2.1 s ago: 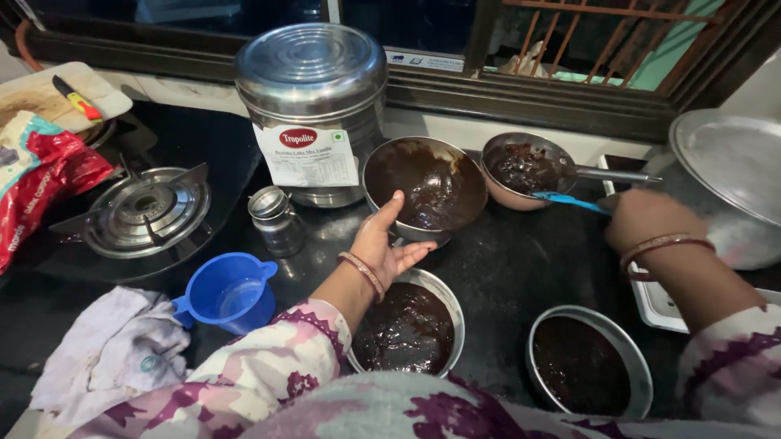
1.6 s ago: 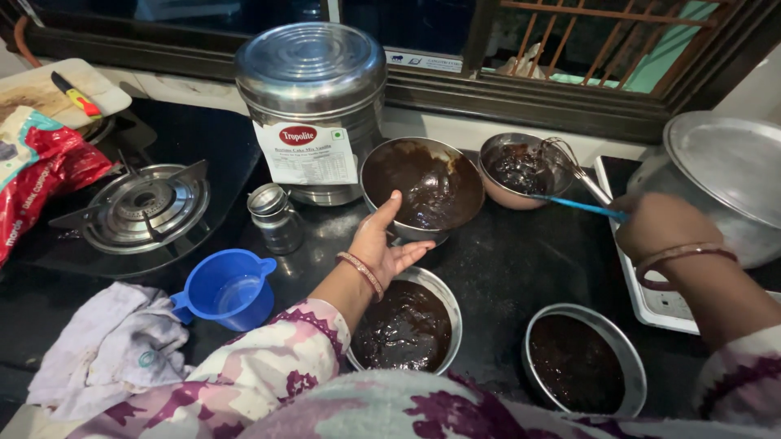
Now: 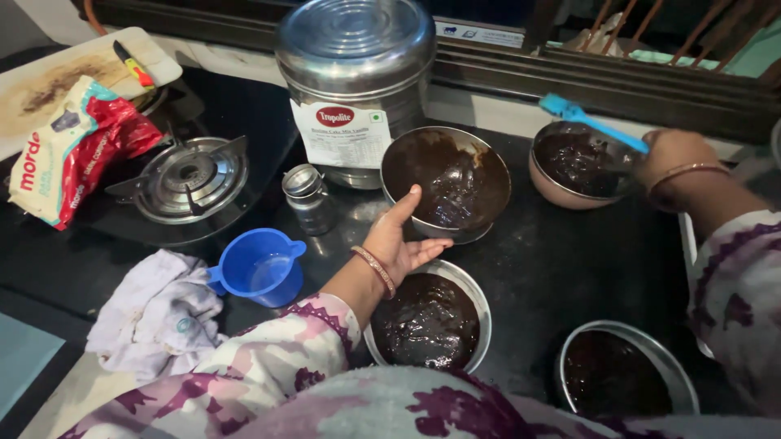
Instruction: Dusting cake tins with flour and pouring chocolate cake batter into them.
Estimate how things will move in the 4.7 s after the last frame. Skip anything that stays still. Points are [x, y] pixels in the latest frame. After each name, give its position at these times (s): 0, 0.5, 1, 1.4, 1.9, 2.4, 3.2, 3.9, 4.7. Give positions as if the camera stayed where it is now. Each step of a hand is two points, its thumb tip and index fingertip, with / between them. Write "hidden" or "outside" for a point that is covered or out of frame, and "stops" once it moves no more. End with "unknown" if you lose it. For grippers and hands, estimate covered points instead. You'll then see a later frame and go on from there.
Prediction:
blue steel mixing bowl: [445, 182] [438, 181] [428, 181] [452, 188] [499, 196] [519, 209] [520, 211] [536, 204] [536, 208]
blue silicone spatula: [598, 124] [510, 143] [521, 184] [564, 216] [586, 203] [556, 175] [595, 184] [578, 234] [544, 269]
steel whisk: [625, 167] [638, 191] stops
small round cake tin: [460, 211] [471, 204] [495, 228] [522, 261] [515, 279] stops
left hand: [415, 186]/[430, 203] [407, 187]/[418, 202] [399, 187]/[412, 200] [422, 192]/[426, 206] [473, 207]/[443, 170] [494, 214]/[474, 171] [503, 242]/[472, 157] [514, 260]/[492, 148] [515, 266]/[498, 153]
right hand: [643, 163]/[648, 157] [521, 196]/[517, 191] [532, 238]/[537, 246] [567, 276]/[566, 280] [613, 225]/[614, 210] [588, 191]/[579, 167] [611, 216]/[590, 189] [600, 249]/[594, 226] [561, 294]/[555, 275]

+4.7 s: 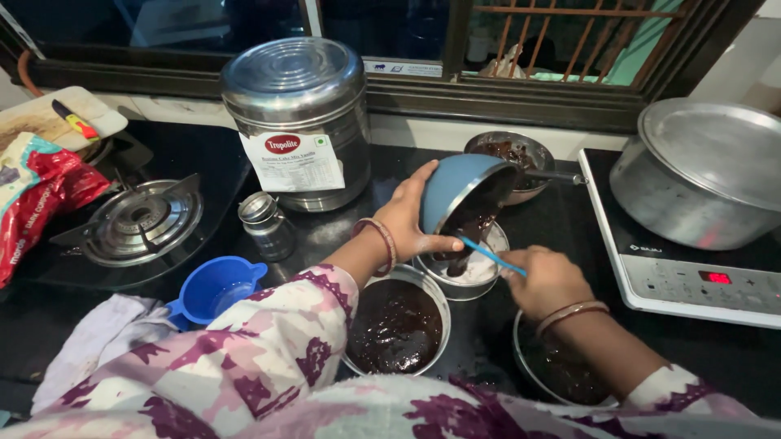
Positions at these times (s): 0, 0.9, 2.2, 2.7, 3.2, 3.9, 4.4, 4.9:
blue steel mixing bowl: [469, 199] [472, 199] [445, 198] [445, 198] [461, 201] [451, 192] [462, 208] [459, 205]
blue silicone spatula: [488, 254] [517, 248] [512, 270] [521, 206] [487, 185] [510, 173] [465, 185] [482, 206]
left hand: [459, 251]/[431, 159] [459, 255]/[438, 159] [444, 244]/[400, 166] [443, 235]/[399, 165] [440, 218]/[416, 171] [420, 204]/[408, 184] [425, 219]/[423, 196] [427, 229]/[419, 188]
right hand: [505, 272]/[498, 258] [532, 262]/[526, 247] [544, 287]/[536, 275] [546, 225]/[540, 211] [519, 198]/[517, 187] [537, 188]/[531, 174] [505, 188]/[491, 175] [513, 208]/[495, 198]

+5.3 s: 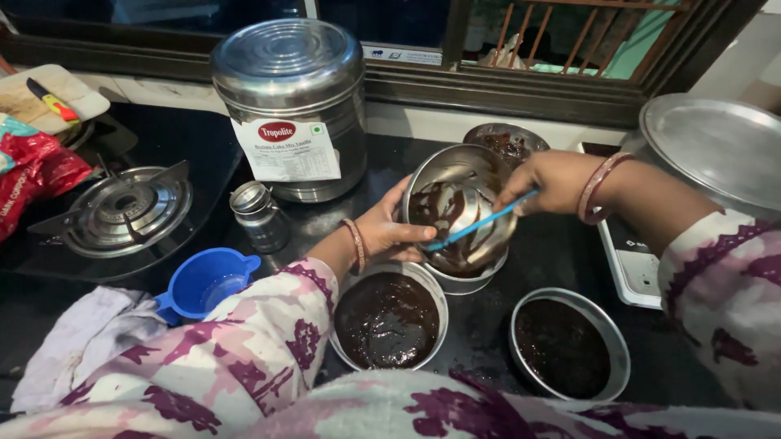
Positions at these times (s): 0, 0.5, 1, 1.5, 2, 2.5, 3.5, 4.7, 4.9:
blue steel mixing bowl: [460, 209] [457, 190] [459, 199] [458, 194] [460, 190] [465, 185] [462, 190] [463, 194] [457, 194]
blue silicone spatula: [478, 224] [469, 192] [473, 199] [477, 192] [509, 188] [525, 205] [466, 265] [502, 238] [499, 250]
left hand: [433, 235]/[424, 174] [434, 223]/[419, 162] [437, 234]/[420, 168] [445, 233]/[413, 161] [448, 236]/[410, 159] [452, 242]/[415, 148] [454, 247]/[415, 154] [454, 247]/[417, 153] [449, 249]/[413, 158]
right hand: [517, 215]/[493, 209] [510, 199]/[494, 184] [515, 203]/[497, 192] [523, 202]/[507, 186] [547, 202]/[535, 189] [550, 219]/[538, 208] [475, 284]/[472, 283] [534, 252]/[523, 237] [528, 265]/[514, 251]

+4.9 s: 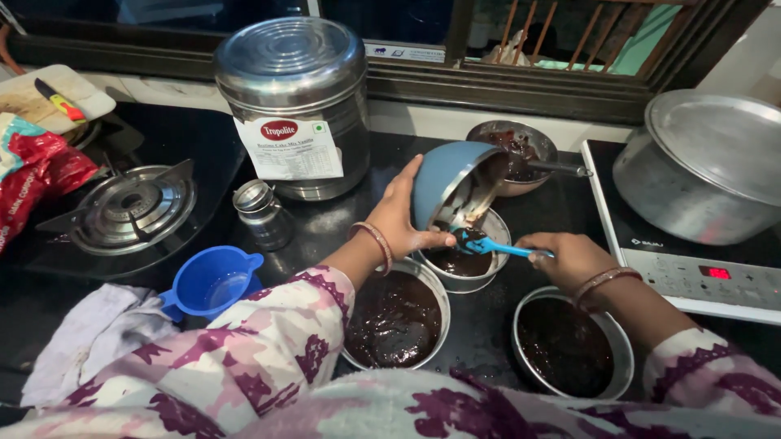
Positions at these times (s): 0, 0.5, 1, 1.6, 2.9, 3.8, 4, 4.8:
blue steel mixing bowl: [459, 191] [442, 178] [442, 180] [474, 194] [458, 191] [467, 188] [473, 195] [475, 188]
blue silicone spatula: [502, 248] [508, 255] [500, 215] [479, 179] [485, 223] [474, 219] [506, 188] [499, 222]
left hand: [450, 247]/[414, 155] [439, 221]/[393, 149] [435, 207]/[388, 159] [439, 213]/[432, 166] [444, 227]/[411, 159] [457, 231]/[423, 152] [460, 238]/[428, 153] [464, 235]/[433, 146]
right hand: [531, 262]/[517, 248] [541, 274]/[530, 262] [517, 243]/[516, 232] [517, 187]/[494, 168] [522, 233]/[493, 219] [525, 231]/[518, 222] [547, 218]/[513, 193] [524, 241]/[522, 229]

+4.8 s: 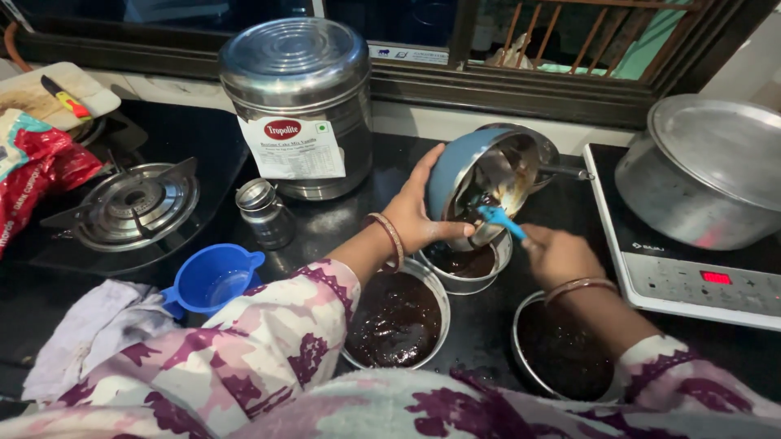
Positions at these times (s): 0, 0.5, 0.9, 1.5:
blue steel mixing bowl: [482, 187] [484, 187] [463, 174] [472, 173]
blue silicone spatula: [505, 222] [512, 256] [510, 252] [488, 239]
left hand: [470, 234]/[440, 145] [459, 244]/[454, 142] [456, 226]/[422, 138] [465, 229]/[430, 138]
right hand: [529, 241]/[527, 229] [534, 267]/[524, 256] [543, 273]/[528, 260] [513, 260]/[505, 244]

